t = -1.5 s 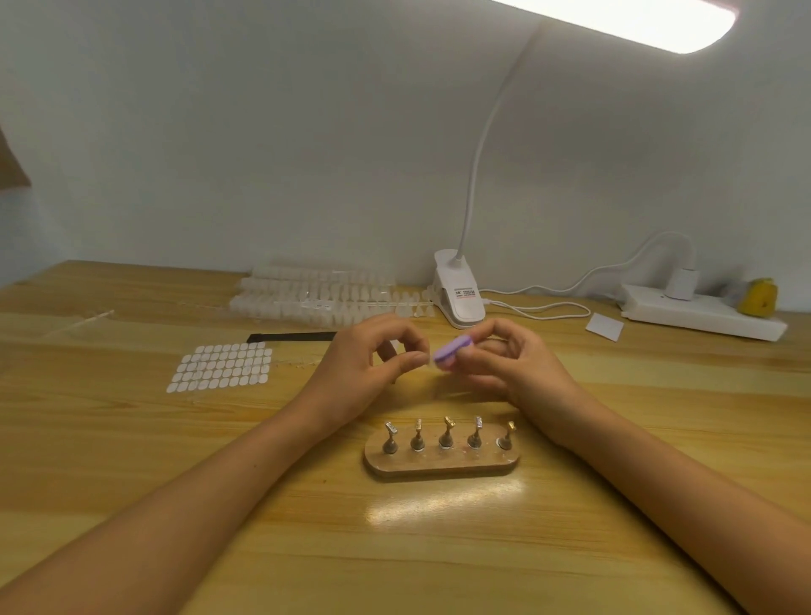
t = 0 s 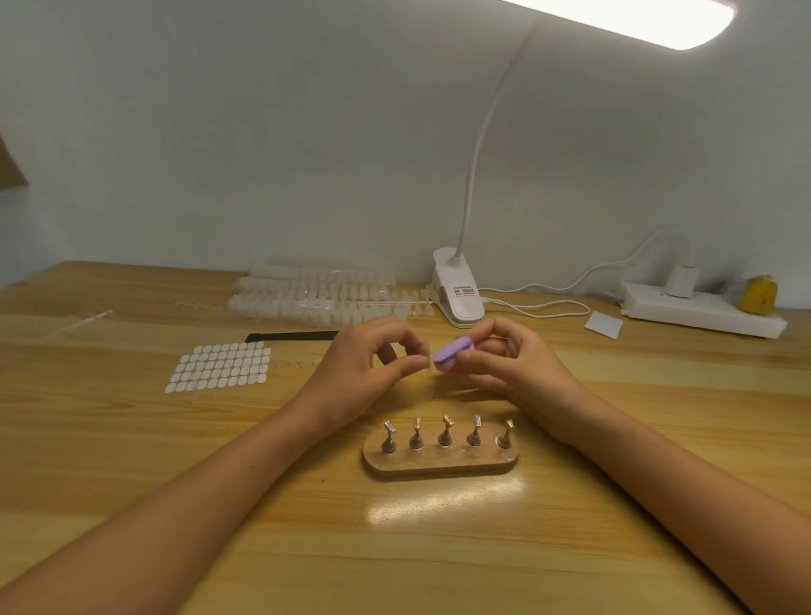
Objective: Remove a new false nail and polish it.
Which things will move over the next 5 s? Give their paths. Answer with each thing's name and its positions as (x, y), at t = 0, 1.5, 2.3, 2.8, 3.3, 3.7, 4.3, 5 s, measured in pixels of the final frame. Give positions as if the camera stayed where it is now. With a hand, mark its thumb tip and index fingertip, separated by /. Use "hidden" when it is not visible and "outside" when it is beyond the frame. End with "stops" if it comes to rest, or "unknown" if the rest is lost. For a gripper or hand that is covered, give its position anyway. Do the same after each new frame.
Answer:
purple and pink nail buffer: (452, 351) (441, 374) (449, 362) (445, 366) (453, 355) (449, 363) stops
right hand: (453, 360)/(455, 346) (446, 375)/(448, 358) (452, 365)/(457, 352) (448, 369)/(452, 355) (452, 361)/(459, 349) (448, 365)/(457, 352) stops

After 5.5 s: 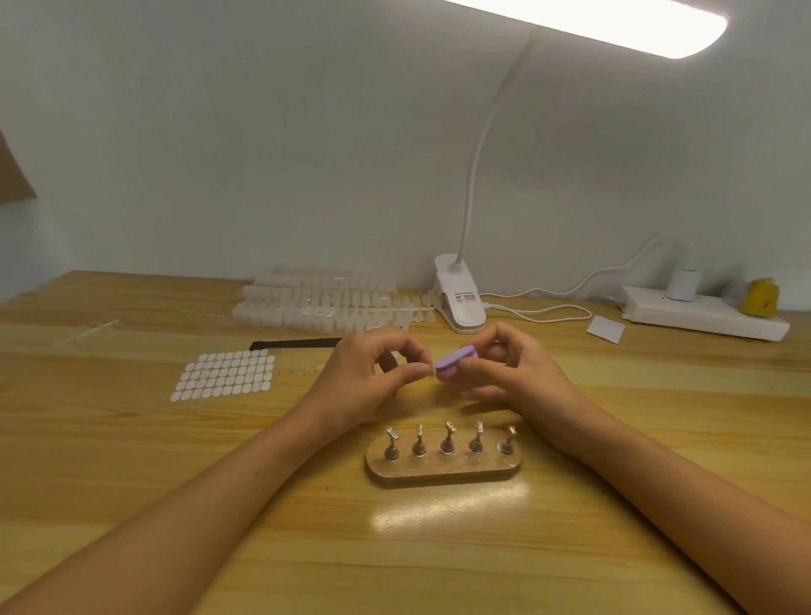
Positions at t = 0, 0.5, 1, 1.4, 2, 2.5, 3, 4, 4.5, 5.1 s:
purple and pink nail buffer: (455, 360) (451, 366) (454, 360) (451, 371) (458, 353) (455, 358) (449, 369) (437, 385) (442, 374) (455, 359)

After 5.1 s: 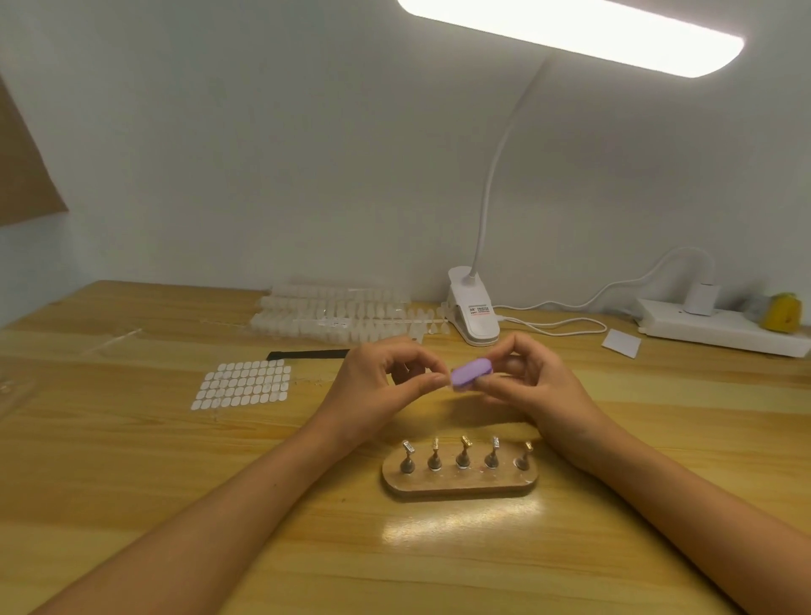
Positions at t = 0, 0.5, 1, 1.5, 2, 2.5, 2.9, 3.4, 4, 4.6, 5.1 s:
purple and pink nail buffer: (470, 373) (470, 369) (470, 372) (469, 374) (468, 371) (470, 375) (460, 383) (461, 379) (475, 367) (456, 396) (475, 406)
right hand: (473, 382)/(478, 364) (474, 379)/(479, 360) (470, 381)/(478, 362) (467, 382)/(478, 363) (470, 378)/(477, 360) (469, 384)/(474, 364) (468, 388)/(469, 369) (470, 383)/(471, 365) (477, 372)/(475, 359) (464, 394)/(462, 376) (476, 401)/(467, 370)

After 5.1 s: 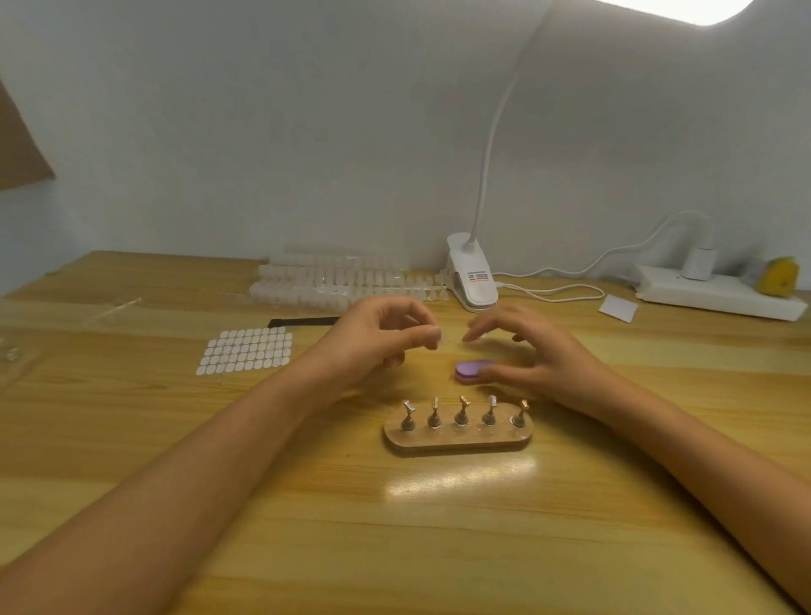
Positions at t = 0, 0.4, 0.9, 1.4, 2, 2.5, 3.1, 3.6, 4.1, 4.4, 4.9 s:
purple and pink nail buffer: (473, 370) (473, 370) (473, 370) (473, 370) (473, 370) (473, 370) (473, 370) (473, 370) (445, 368) (448, 362) (447, 354)
clear false nail: (438, 337) (434, 356) (414, 365) (409, 408) stops
clear false nail: hidden hidden hidden hidden hidden hidden hidden (421, 341) (437, 350) stops
thin clear plastic nail strip: hidden hidden hidden (402, 355) (402, 355) (429, 345) (443, 351) (429, 366) stops
left hand: (443, 332)/(440, 334) (446, 355)/(437, 364) (421, 354)/(427, 363) (419, 426)/(411, 410) (412, 423)/(415, 413) (427, 340)/(417, 328) (430, 333)/(423, 343) (424, 330)/(423, 341) (436, 346)/(433, 344) (441, 357)/(437, 356) (436, 352)/(437, 350)
right hand: (474, 364)/(465, 335) (434, 368)/(424, 343) (413, 378)/(407, 353) (405, 413)/(399, 397) (396, 424)/(397, 403) (436, 343)/(437, 327) (448, 344)/(452, 333) (467, 336)/(462, 329) (442, 376)/(436, 347) (448, 360)/(437, 347) (456, 358)/(452, 342)

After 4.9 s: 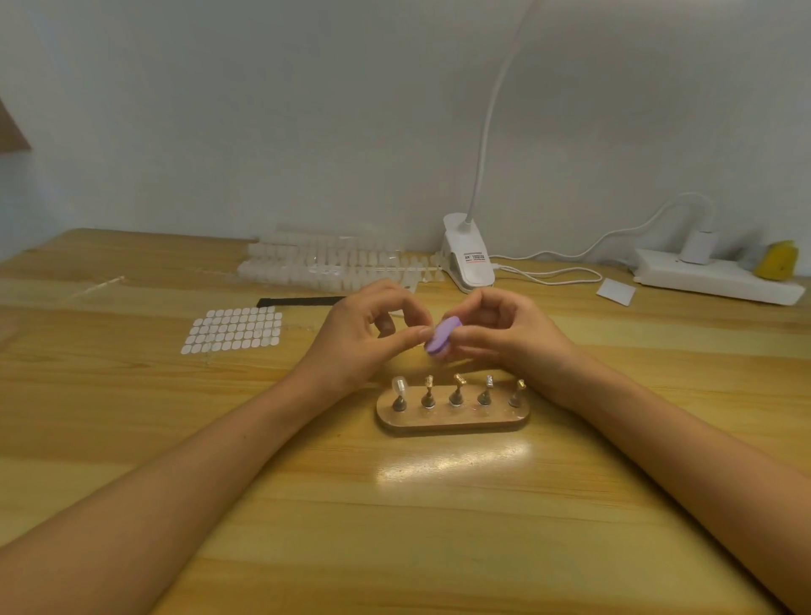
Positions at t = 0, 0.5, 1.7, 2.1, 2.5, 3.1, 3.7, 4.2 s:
purple and pink nail buffer: (442, 335) (457, 313) (452, 320) (443, 331) (439, 342) (449, 323) (459, 345) (464, 349)
clear false nail: (430, 334) (434, 331) (432, 329) (430, 329) (435, 330) (432, 328) (432, 335) (438, 312)
left hand: (431, 331)/(432, 328) (430, 326)/(431, 323) (430, 326)/(430, 324) (429, 324)/(431, 327) (433, 328)/(436, 328) (429, 324)/(432, 323) (431, 329)/(430, 329) (440, 302)/(443, 321)
right hand: (451, 336)/(447, 321) (459, 322)/(459, 310) (454, 326)/(453, 312) (451, 327)/(445, 319) (447, 337)/(441, 326) (457, 323)/(451, 313) (466, 335)/(467, 325) (435, 323)/(433, 300)

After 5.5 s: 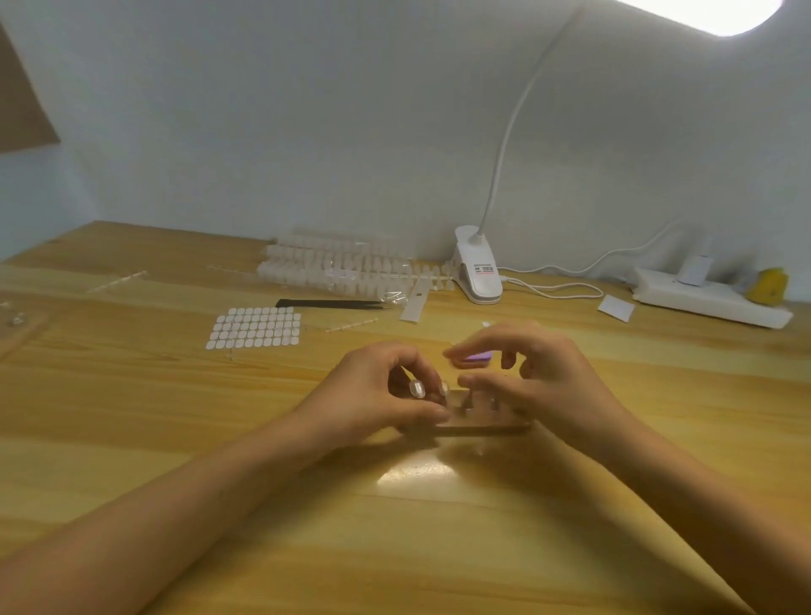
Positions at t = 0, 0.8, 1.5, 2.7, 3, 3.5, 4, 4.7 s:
purple and pink nail buffer: (476, 358) (476, 358) (476, 358) (482, 337) (475, 342) (477, 335) (478, 329) (460, 355)
clear false nail: hidden hidden hidden (449, 341) (448, 334) (458, 340) (460, 345) (447, 363)
left hand: (454, 413)/(445, 392) (478, 336)/(477, 330) (460, 319)/(465, 321) (449, 334)/(449, 335) (450, 327)/(447, 330) (459, 336)/(459, 338) (461, 343)/(463, 339) (461, 360)/(465, 356)
right hand: (460, 374)/(445, 354) (481, 346)/(487, 332) (488, 328)/(493, 321) (474, 344)/(472, 325) (467, 347)/(461, 329) (470, 345)/(467, 323) (472, 343)/(465, 319) (459, 345)/(442, 324)

